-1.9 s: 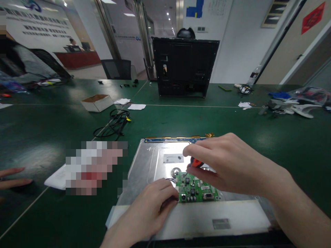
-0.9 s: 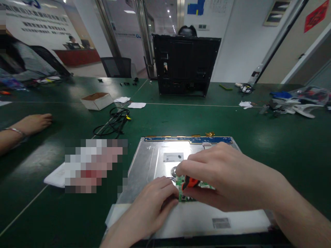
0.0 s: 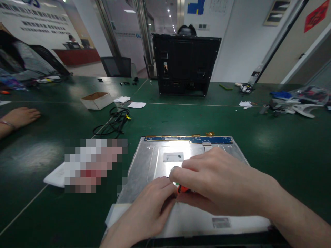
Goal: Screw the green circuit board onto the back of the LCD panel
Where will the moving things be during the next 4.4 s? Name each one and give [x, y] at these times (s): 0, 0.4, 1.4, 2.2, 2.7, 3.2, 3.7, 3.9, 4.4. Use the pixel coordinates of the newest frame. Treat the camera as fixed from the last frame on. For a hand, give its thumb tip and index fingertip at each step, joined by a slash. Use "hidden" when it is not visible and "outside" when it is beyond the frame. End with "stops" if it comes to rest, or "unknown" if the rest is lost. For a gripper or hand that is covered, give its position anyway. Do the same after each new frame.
left hand: [172, 200]/[181, 199] [172, 200]/[181, 199] [176, 200]/[179, 207] [175, 199]/[179, 202] [173, 202]/[179, 203] [172, 201]/[178, 203] [172, 201]/[179, 200] stops
right hand: [180, 193]/[182, 188] [186, 198]/[182, 196] [178, 193]/[180, 190] [178, 196]/[182, 192] [186, 195]/[186, 193] [181, 194]/[185, 192] [186, 198]/[184, 194] [181, 195]/[183, 192] [187, 201]/[184, 195]

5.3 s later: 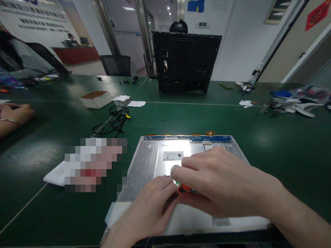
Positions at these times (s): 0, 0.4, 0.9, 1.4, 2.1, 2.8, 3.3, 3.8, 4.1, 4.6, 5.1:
right hand: [181, 194]/[186, 188] [183, 192]/[186, 190] [189, 196]/[187, 193] [186, 193]/[186, 190] [186, 192]/[187, 189] [183, 196]/[186, 190] [186, 194]/[188, 191] [191, 202]/[188, 194] [186, 193]/[188, 190] [191, 201]/[188, 195] [185, 197]/[186, 191]

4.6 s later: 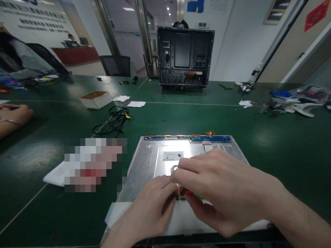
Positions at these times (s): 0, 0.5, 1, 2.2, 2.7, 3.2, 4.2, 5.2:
right hand: [191, 201]/[188, 195] [185, 197]/[186, 191] [184, 193]/[187, 189] [190, 201]/[187, 196] [190, 200]/[187, 194] [187, 197]/[187, 190] [188, 195]/[186, 191] [185, 200]/[186, 193]

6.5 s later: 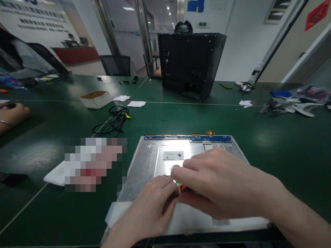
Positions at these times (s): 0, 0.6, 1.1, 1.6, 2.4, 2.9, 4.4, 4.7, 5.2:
right hand: [184, 196]/[187, 190] [183, 192]/[187, 186] [192, 196]/[189, 193] [186, 199]/[188, 193] [191, 194]/[188, 191] [192, 193]/[189, 189] [191, 190]/[187, 190] [184, 195]/[187, 189] [185, 193]/[187, 189]

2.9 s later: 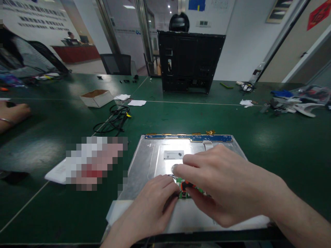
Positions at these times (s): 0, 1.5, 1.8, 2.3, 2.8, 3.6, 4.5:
right hand: [192, 192]/[189, 188] [191, 189]/[188, 189] [185, 194]/[188, 188] [185, 192]/[188, 188] [184, 188]/[186, 184] [191, 196]/[188, 191] [186, 192]/[187, 186]

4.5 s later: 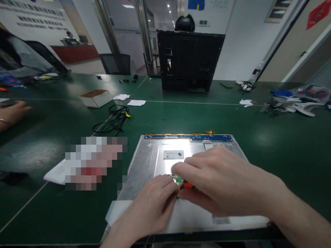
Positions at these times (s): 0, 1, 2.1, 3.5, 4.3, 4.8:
orange and black screwdriver: [187, 185] [184, 188] [186, 190] [186, 190] [183, 191] [182, 189]
left hand: [173, 197]/[179, 199] [174, 196]/[183, 196] [175, 196]/[182, 197] [173, 199]/[183, 197] [173, 197]/[186, 192] [172, 198]/[182, 197]
right hand: [185, 192]/[186, 186] [192, 197]/[188, 192] [191, 197]/[188, 191] [182, 197]/[187, 191] [188, 196]/[183, 194] [184, 193]/[187, 190]

